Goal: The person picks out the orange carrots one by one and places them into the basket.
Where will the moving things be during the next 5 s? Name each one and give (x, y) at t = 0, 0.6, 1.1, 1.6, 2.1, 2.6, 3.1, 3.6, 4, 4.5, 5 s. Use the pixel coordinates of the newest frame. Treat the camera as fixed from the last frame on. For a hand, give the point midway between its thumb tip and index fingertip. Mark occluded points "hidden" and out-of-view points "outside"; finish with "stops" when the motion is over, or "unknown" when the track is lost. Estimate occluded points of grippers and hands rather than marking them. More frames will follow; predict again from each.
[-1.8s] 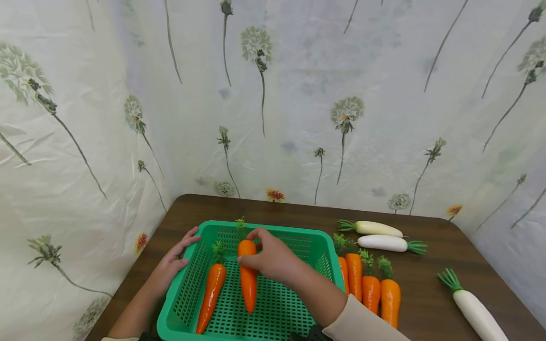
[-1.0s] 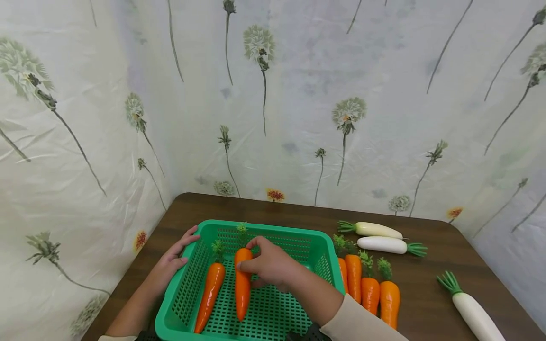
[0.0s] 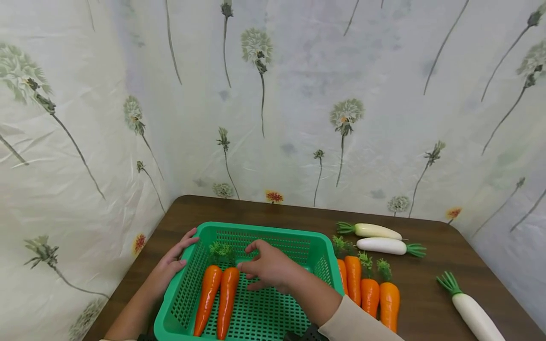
right hand: (252, 255) (254, 252) (257, 246) (263, 250) (286, 252) (307, 263) (328, 261) (346, 260) (353, 260) (369, 262) (380, 266)

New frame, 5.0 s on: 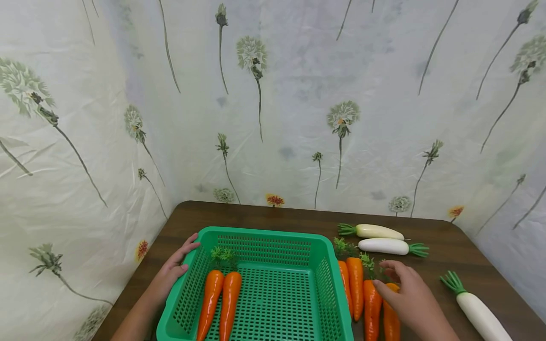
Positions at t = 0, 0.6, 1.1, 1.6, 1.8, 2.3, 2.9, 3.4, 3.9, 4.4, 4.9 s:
orange carrot: (391, 317) (391, 317) (391, 317) (391, 317) (391, 317) (391, 311) (392, 312) (392, 311) (390, 310) (387, 308) (383, 304)
right hand: (382, 266) (389, 273) (393, 280) (391, 282) (391, 283) (391, 286) (393, 287) (394, 285) (394, 282) (395, 275) (393, 272)

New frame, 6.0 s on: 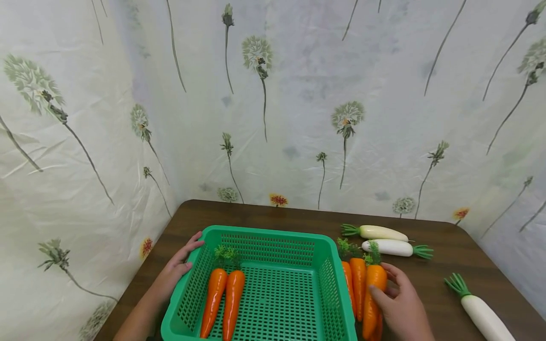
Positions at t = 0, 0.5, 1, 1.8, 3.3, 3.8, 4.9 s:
orange carrot: (374, 298) (365, 292) (358, 283) (355, 275) (328, 265) (308, 263) (281, 262)
right hand: (381, 268) (374, 262) (366, 253) (363, 243) (335, 235) (316, 234) (290, 233)

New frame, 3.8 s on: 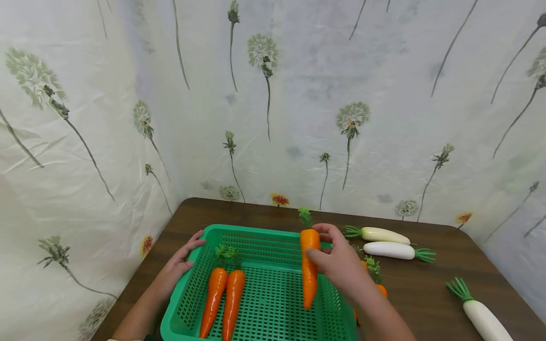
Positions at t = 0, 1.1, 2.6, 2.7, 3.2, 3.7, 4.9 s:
orange carrot: (310, 265) (283, 263) (262, 278) (260, 281) (258, 289) (253, 303) (253, 302)
right hand: (318, 235) (292, 234) (270, 252) (269, 254) (266, 262) (269, 265) (276, 251)

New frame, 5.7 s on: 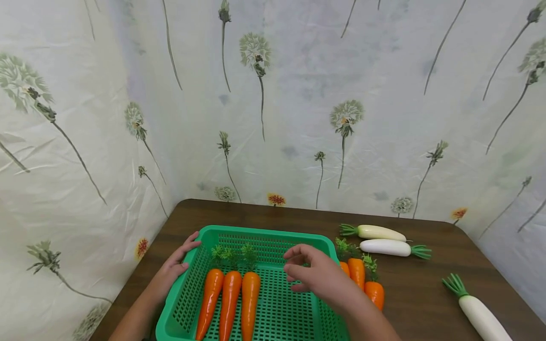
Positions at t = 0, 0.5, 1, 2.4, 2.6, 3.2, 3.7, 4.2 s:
right hand: (294, 258) (303, 264) (325, 256) (362, 262) (366, 264) (376, 269) (382, 273) (385, 278)

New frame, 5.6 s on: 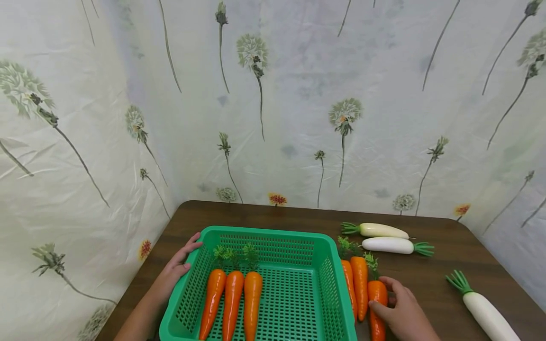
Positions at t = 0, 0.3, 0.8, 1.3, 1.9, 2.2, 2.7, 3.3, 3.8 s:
orange carrot: (378, 310) (380, 310) (381, 310) (381, 309) (378, 308) (377, 307) (373, 304) (368, 299) (361, 292)
right hand: (378, 283) (381, 284) (383, 284) (384, 283) (383, 279) (382, 278) (380, 274) (377, 267) (369, 257)

